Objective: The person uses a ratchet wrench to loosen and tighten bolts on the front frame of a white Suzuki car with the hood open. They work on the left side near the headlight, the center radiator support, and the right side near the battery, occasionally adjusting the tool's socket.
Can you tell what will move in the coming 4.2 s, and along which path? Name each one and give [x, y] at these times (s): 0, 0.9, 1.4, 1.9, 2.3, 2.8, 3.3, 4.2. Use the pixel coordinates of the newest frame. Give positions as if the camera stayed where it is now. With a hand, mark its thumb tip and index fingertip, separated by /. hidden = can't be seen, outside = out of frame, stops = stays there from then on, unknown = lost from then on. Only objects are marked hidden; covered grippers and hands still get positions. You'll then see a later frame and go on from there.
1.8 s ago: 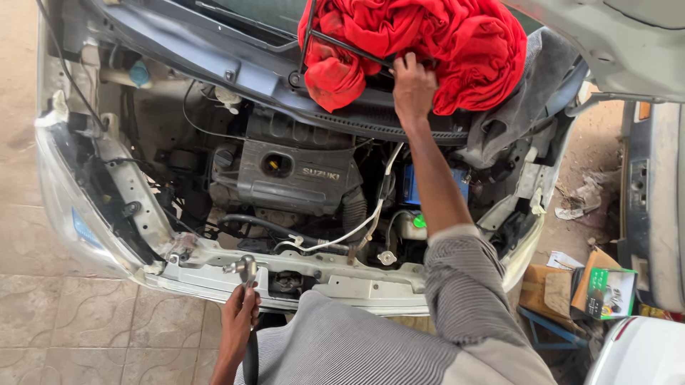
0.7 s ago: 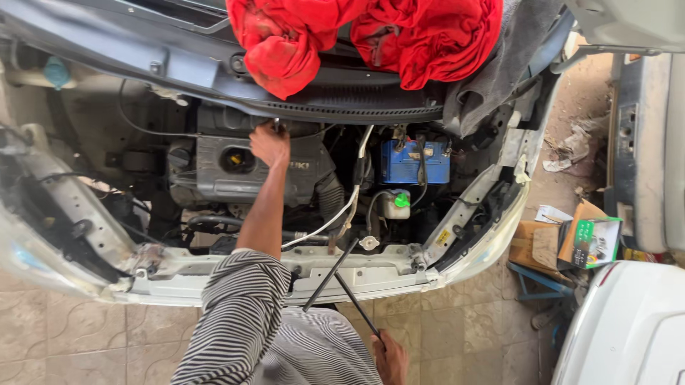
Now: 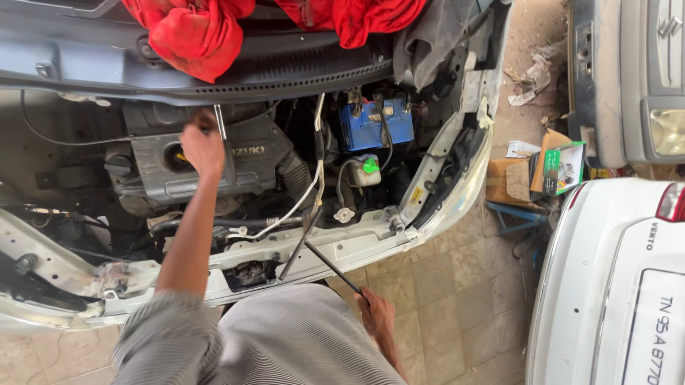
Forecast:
black T-handle socket wrench: [330, 265] [336, 310] [364, 324] [412, 274] [414, 238] [415, 238] [410, 236] [411, 225]
left hand: [211, 119]/[210, 116] [345, 321]/[342, 314] [366, 342]/[363, 303] [316, 305]/[318, 285] [299, 319]/[301, 302] [284, 312]/[286, 293] [282, 310]/[283, 293] [271, 308]/[273, 290]
right hand: [358, 295]/[361, 300] [374, 299]/[377, 286] [363, 344]/[366, 314] [428, 290]/[434, 289] [423, 244]/[429, 246] [426, 244]/[432, 240] [420, 243]/[427, 237] [420, 233]/[423, 218]

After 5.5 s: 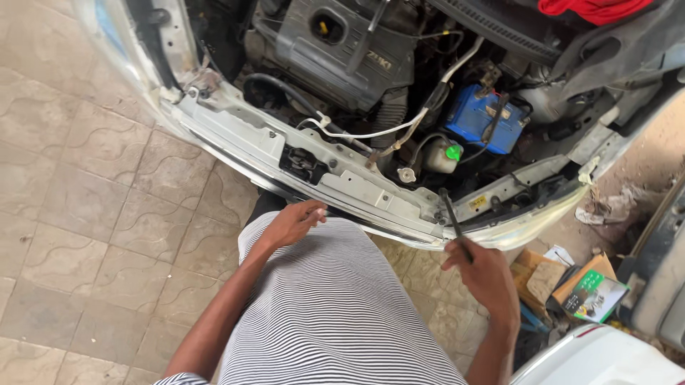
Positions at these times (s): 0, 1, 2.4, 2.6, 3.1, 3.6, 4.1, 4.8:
black T-handle socket wrench: [456, 228] [282, 200] [272, 137] [265, 118] [298, 75] [271, 40] [305, 41] [297, 20]
left hand: [321, 211]/[326, 205] [260, 170]/[272, 167] [280, 109]/[294, 132] [280, 102]/[296, 113] [315, 55]/[325, 81] [243, 8]/[264, 29] [289, 51]/[284, 59] [290, 35]/[291, 33]
right hand: [456, 250]/[449, 247] [278, 232]/[284, 235] [253, 178]/[259, 162] [218, 156]/[231, 150] [259, 67]/[271, 64] [282, 41]/[295, 44] [294, 47]/[306, 47] [297, 28]/[307, 26]

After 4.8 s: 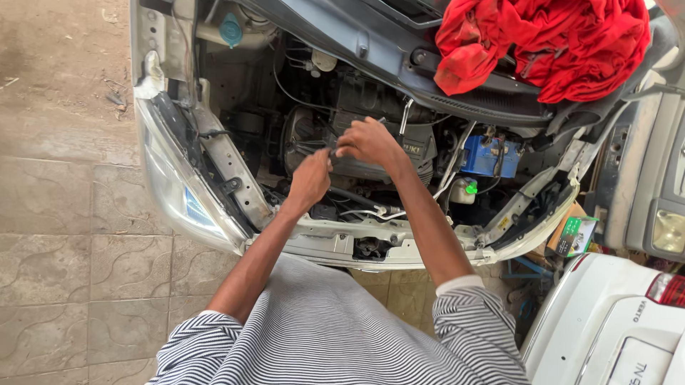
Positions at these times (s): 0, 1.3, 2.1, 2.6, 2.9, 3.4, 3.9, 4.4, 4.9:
black T-handle socket wrench: [333, 148] [345, 153] [342, 145] [340, 140] [328, 155] [321, 150] [314, 144] [332, 160] [329, 188]
left hand: [332, 163]/[328, 157] [359, 125]/[353, 100] [371, 173]/[370, 160] [330, 154]/[322, 146] [365, 133]/[369, 126] [370, 178]/[367, 174] [368, 177]/[361, 167] [308, 131]/[304, 123] [363, 164]/[369, 157]
right hand: [338, 157]/[342, 149] [336, 159]/[328, 158] [317, 159]/[310, 154] [355, 133]/[361, 157] [321, 150]/[307, 166] [376, 200]/[373, 200] [312, 142]/[299, 126] [355, 169]/[356, 168] [308, 245]/[307, 241]

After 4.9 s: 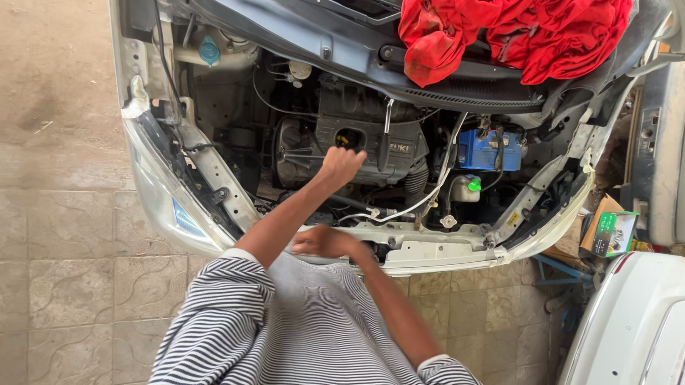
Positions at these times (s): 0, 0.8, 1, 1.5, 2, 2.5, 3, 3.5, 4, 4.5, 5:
black T-handle socket wrench: [318, 192] [319, 157] [322, 163] [326, 170] [313, 188] [319, 173] [324, 158] [322, 166] stops
left hand: [352, 166]/[357, 158] [332, 204]/[336, 191] [313, 214]/[323, 212] [333, 105]/[323, 89] [354, 149]/[352, 141] [366, 158]/[359, 154] [320, 211]/[329, 203] [301, 138]/[288, 126] [355, 168]/[373, 147] [357, 173]/[366, 159] [326, 211]/[327, 209]
right hand: [298, 250]/[298, 246] [315, 142]/[317, 107] [344, 152]/[359, 149] [336, 175]/[328, 184] [302, 207]/[298, 198] [290, 164]/[286, 147] [326, 131]/[326, 125] [351, 174]/[347, 175] [273, 252]/[268, 230] [279, 161]/[273, 138] [356, 130]/[350, 130]

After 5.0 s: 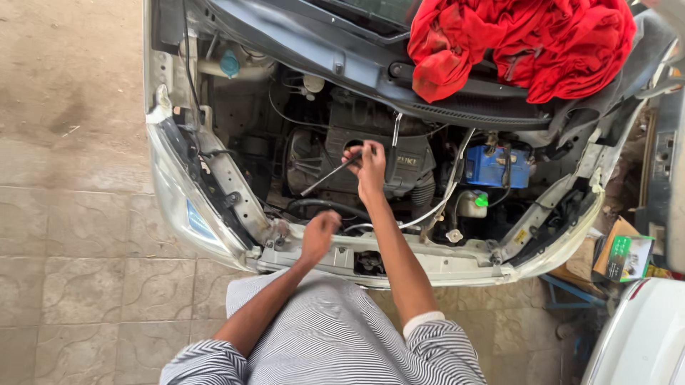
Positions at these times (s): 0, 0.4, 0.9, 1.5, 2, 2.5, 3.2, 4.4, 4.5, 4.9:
black T-handle socket wrench: [331, 174] [324, 169] [299, 230] [320, 240] [315, 229] [321, 228] [302, 236] [332, 217] [312, 209] [325, 223]
left hand: [336, 219]/[336, 218] [298, 169]/[305, 167] [271, 219]/[276, 222] [302, 230]/[305, 232] [290, 218]/[294, 219] [298, 222]/[302, 222] [278, 228]/[284, 229] [335, 240]/[341, 231] [340, 237]/[347, 229] [330, 272]/[330, 267]
right hand: [368, 143]/[363, 143] [371, 158]/[360, 157] [317, 236]/[315, 235] [341, 255]/[341, 250] [339, 240]/[337, 237] [348, 231]/[345, 230] [329, 245]/[327, 245] [334, 236]/[332, 225] [308, 220]/[315, 187] [338, 200]/[349, 184]

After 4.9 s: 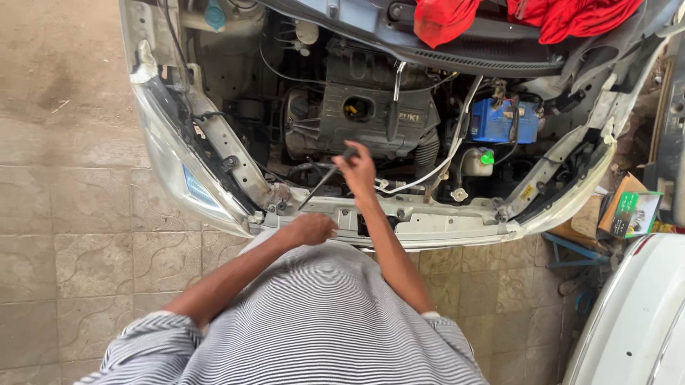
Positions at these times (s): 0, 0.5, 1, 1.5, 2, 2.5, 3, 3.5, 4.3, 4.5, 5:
black T-handle socket wrench: [322, 183] [315, 181] [316, 168] [314, 167] [321, 193] [320, 163] [315, 175] [317, 183] [323, 189] [320, 193] [331, 195]
left hand: [330, 234]/[330, 229] [323, 167]/[322, 153] [339, 191]/[349, 182] [310, 211]/[310, 198] [330, 175]/[342, 154] [349, 181]/[353, 167] [326, 212]/[330, 213] [305, 177]/[299, 177] [324, 195]/[321, 194] [319, 201]/[321, 199] [336, 228]/[329, 222]
right hand: [335, 158]/[345, 142] [312, 207]/[308, 210] [318, 160]/[323, 141] [346, 158]/[352, 157] [309, 223]/[309, 225] [309, 149]/[317, 127] [307, 162]/[299, 149] [332, 189]/[338, 191] [338, 174]/[339, 174] [309, 165]/[307, 153] [356, 165]/[354, 166]

